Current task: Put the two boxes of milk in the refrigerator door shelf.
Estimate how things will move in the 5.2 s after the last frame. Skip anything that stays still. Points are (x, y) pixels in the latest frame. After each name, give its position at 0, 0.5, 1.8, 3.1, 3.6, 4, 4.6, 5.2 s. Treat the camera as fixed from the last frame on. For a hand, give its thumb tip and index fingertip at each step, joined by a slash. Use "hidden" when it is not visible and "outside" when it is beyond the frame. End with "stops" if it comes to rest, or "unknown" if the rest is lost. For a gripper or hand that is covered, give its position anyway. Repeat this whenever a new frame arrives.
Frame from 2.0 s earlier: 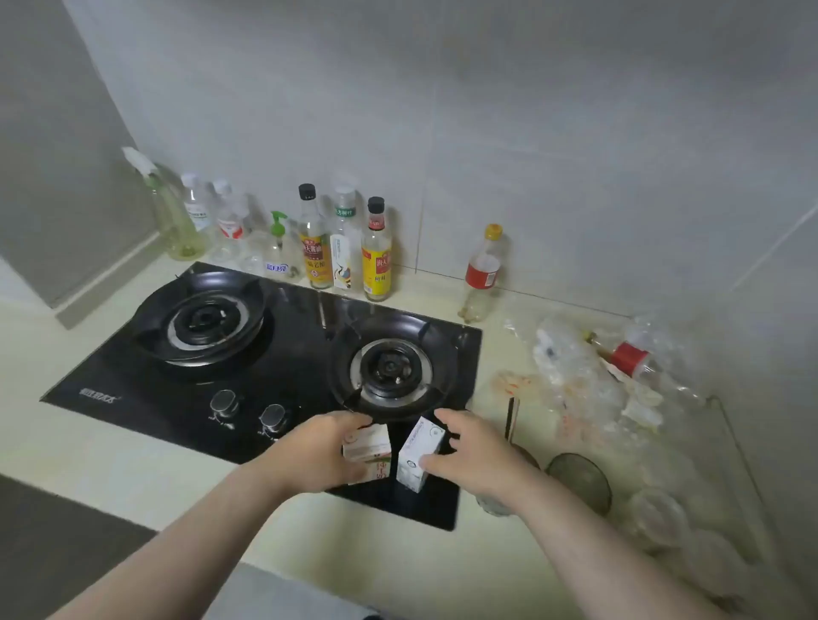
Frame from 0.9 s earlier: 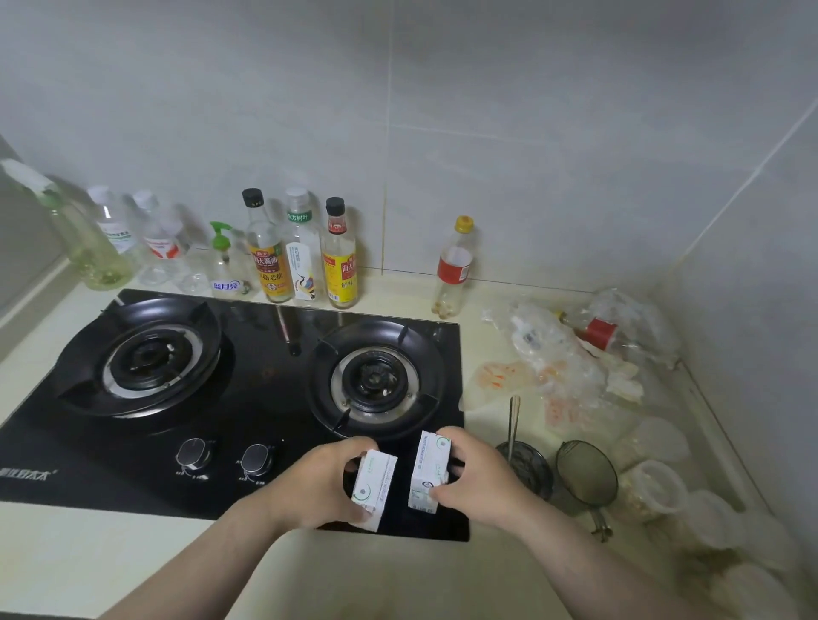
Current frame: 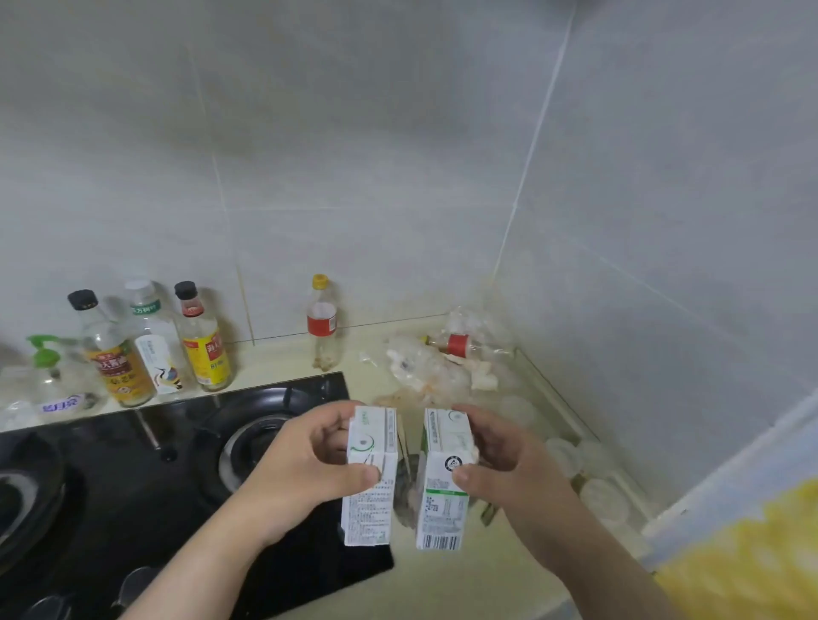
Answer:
white and green milk carton: (371, 476) outside hidden hidden hidden hidden hidden hidden
white and green milk carton: (445, 478) outside hidden hidden hidden hidden hidden hidden
left hand: (379, 484)/(382, 422) outside/(472, 615) unknown
right hand: (446, 482)/(437, 426) outside unknown

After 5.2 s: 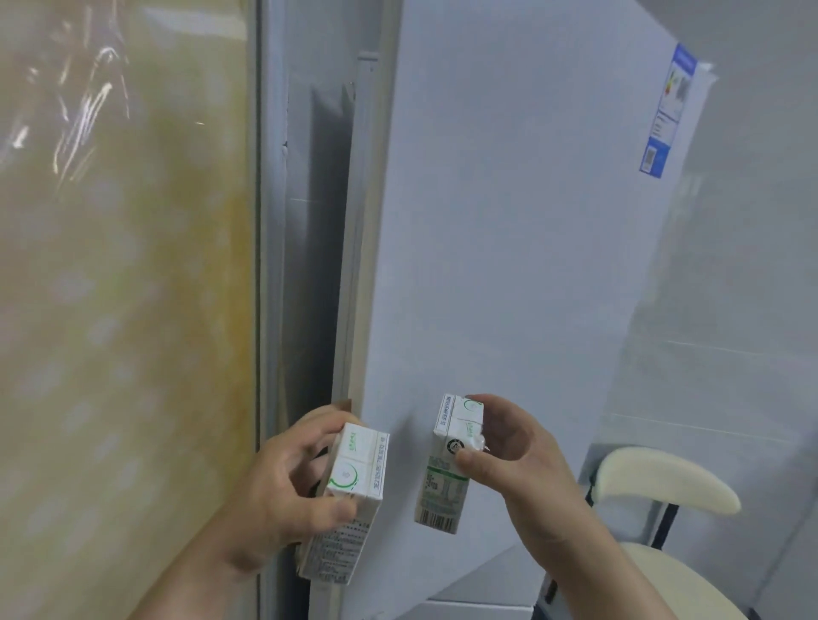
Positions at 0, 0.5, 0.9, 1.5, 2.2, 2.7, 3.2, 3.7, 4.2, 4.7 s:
white and green milk carton: (345, 502) outside outside hidden outside (685, 512) (604, 330) (626, 346) (625, 381) (618, 400)
white and green milk carton: (450, 463) outside outside outside outside outside (728, 425) (702, 402) (680, 424) (660, 437)
white refrigerator door: (505, 288) (742, 358) outside outside outside outside stops
left hand: (366, 520)/(375, 446) outside/(554, 595) outside outside outside/(722, 619) (679, 516)/(688, 461) (609, 367)/(651, 335) (644, 363)/(672, 347) (646, 406)/(676, 394) (640, 429)/(666, 415)
right hand: (460, 464)/(456, 414) outside/(633, 552) outside outside outside outside (749, 424)/(783, 403) (730, 410)/(779, 379) (710, 441)/(721, 410) (684, 451)/(685, 422)

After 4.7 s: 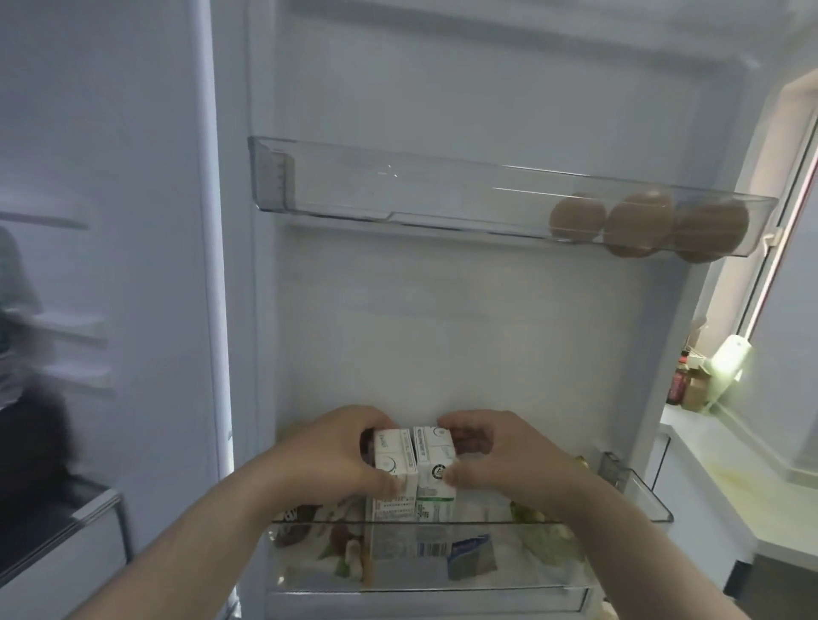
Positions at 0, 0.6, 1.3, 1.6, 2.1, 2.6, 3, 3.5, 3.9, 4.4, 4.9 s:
white and green milk carton: (394, 488) (396, 496) (550, 551) (659, 590) (659, 590) (659, 590) hidden hidden hidden hidden hidden
white and green milk carton: (435, 486) (439, 494) (488, 519) (488, 519) (488, 519) (488, 519) (488, 519) hidden hidden hidden hidden
white refrigerator door: (479, 320) (479, 320) (479, 320) (479, 320) (493, 331) (544, 349) (593, 388) (385, 469) outside outside outside
left hand: (404, 490)/(403, 444) (409, 492)/(405, 454) (546, 481)/(547, 441) (665, 522)/(672, 506) (682, 543)/(666, 501) outside outside unknown
right hand: (448, 477)/(436, 445) (460, 484)/(443, 431) (607, 464)/(577, 422) (705, 430)/(713, 407) (683, 391)/(684, 336) (766, 443)/(770, 437) outside unknown

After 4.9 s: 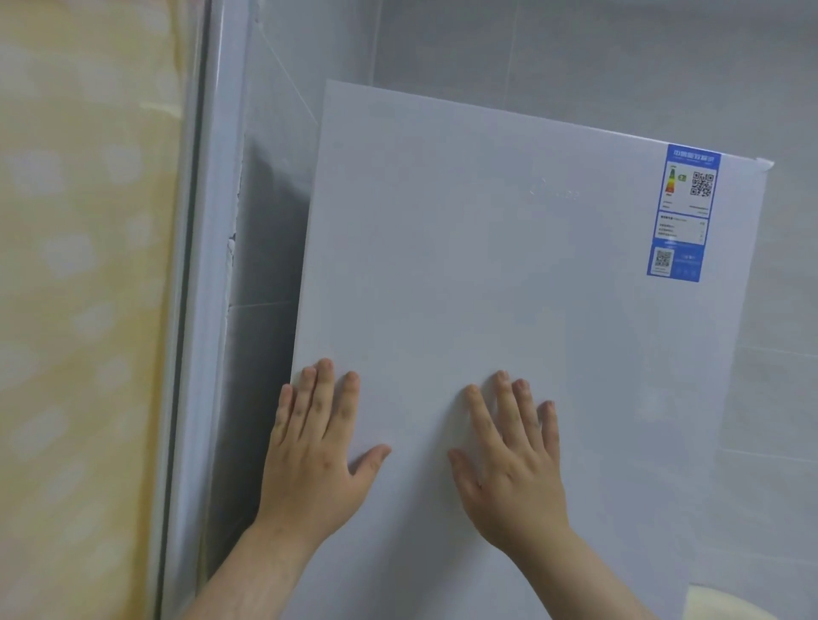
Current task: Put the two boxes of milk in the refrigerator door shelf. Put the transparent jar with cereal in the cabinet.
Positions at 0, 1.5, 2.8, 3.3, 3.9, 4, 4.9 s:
white refrigerator door: (511, 377) (625, 479) hidden hidden hidden hidden hidden
left hand: (383, 437)/(346, 375) outside unknown
right hand: (460, 450)/(474, 390) outside unknown

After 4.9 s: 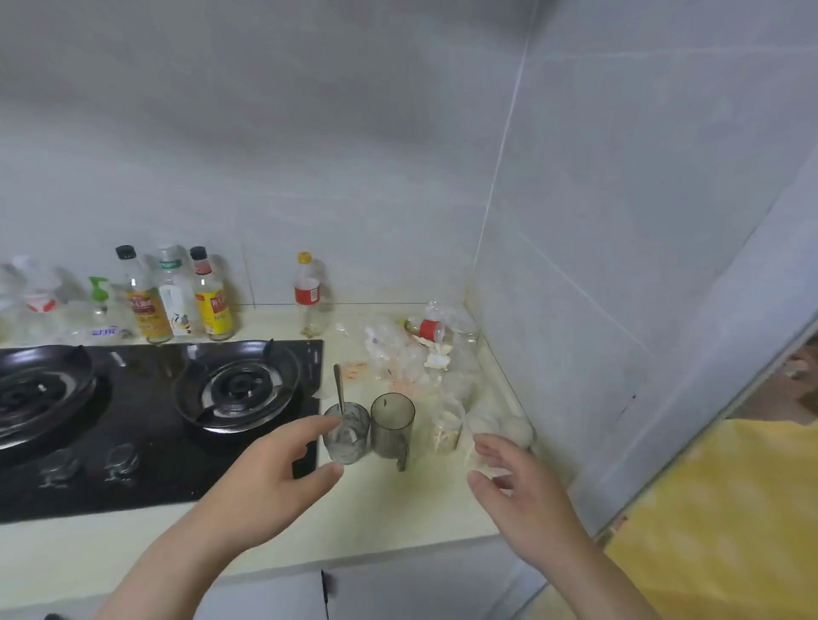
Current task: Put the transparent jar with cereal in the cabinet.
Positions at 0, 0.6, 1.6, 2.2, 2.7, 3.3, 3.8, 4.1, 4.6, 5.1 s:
transparent cereal jar: (445, 427) (445, 427) (449, 410) (425, 333) (374, 247) outside outside outside outside outside
transparent cereal jar: (483, 459) (483, 459) (502, 473) (488, 372) (459, 277) (461, 6) outside outside outside outside
left hand: (340, 463)/(343, 423) (431, 416)/(434, 392) (455, 417)/(452, 386) (431, 340)/(446, 312) (389, 227)/(383, 211) outside outside outside outside unknown
right hand: (466, 474)/(464, 446) (487, 440)/(491, 416) (490, 471)/(498, 441) (482, 377)/(494, 341) (453, 268)/(466, 230) outside outside outside outside outside

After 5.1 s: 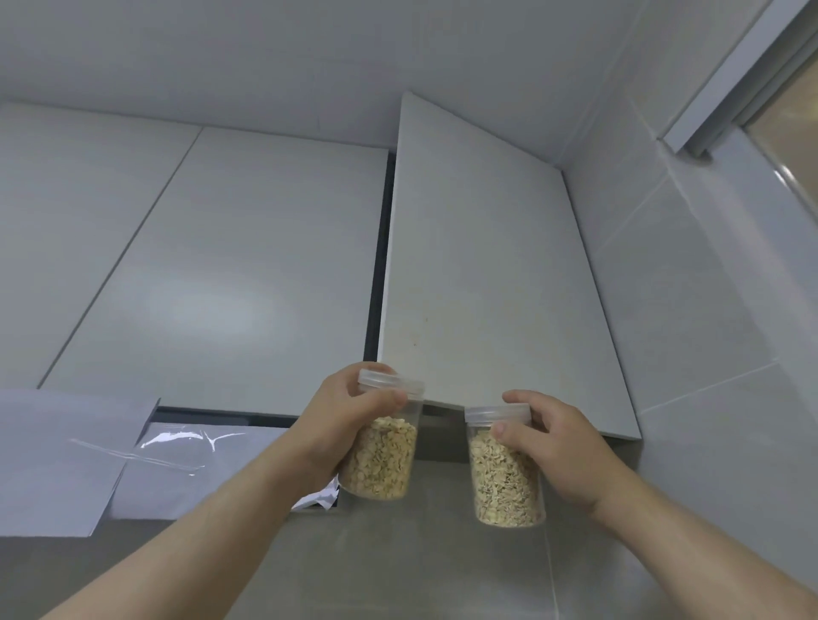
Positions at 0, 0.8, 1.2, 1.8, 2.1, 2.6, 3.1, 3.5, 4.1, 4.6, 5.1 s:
transparent cereal jar: (382, 437) (499, 385) (686, 335) outside outside outside (659, 454) (454, 469) (401, 387) (400, 380) (391, 380)
transparent cereal jar: (505, 465) (658, 449) outside outside outside outside outside (590, 519) (456, 399) (440, 381) (436, 383)
white cabinet door: (498, 275) (529, 229) (563, 208) (644, 220) (654, 228) (646, 235) (657, 238) stops
left hand: (403, 403)/(405, 378) (539, 322)/(505, 313) (786, 237)/(666, 272) outside outside outside (684, 376)/(634, 369) (479, 415)/(457, 402) (425, 357)/(408, 347) (422, 353)/(399, 359) (410, 353)/(395, 345)
right hand: (491, 429)/(494, 390) (662, 397)/(610, 329) outside/(740, 261) outside outside outside outside (582, 472)/(580, 437) (451, 371)/(458, 354) (434, 357)/(440, 350) (438, 381)/(438, 340)

